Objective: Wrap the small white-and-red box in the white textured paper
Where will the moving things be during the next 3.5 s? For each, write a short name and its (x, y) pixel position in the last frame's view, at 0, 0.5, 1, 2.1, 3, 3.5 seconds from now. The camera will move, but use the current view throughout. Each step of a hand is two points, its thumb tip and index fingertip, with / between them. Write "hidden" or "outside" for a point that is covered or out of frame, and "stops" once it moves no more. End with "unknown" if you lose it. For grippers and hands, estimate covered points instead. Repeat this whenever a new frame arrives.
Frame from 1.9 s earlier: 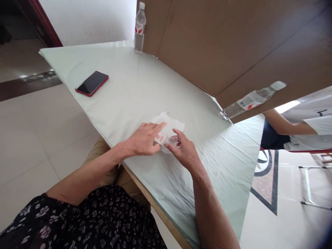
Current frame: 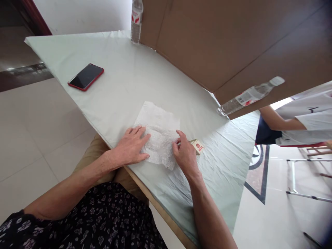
small white-and-red box: (197, 147) (197, 147) (193, 143) (158, 134) stops
white textured paper sheet: (157, 134) (158, 133) (159, 134) (157, 133) (159, 125) (159, 125)
left hand: (146, 153)/(149, 138) (147, 149)/(150, 137) (144, 143)/(150, 136) (144, 147)/(150, 133) (148, 142)/(152, 135) (150, 138)/(151, 138)
right hand: (175, 142)/(174, 131) (193, 148)/(200, 136) (189, 147)/(200, 134) (158, 141)/(159, 125) (167, 140)/(167, 142) (168, 132)/(163, 128)

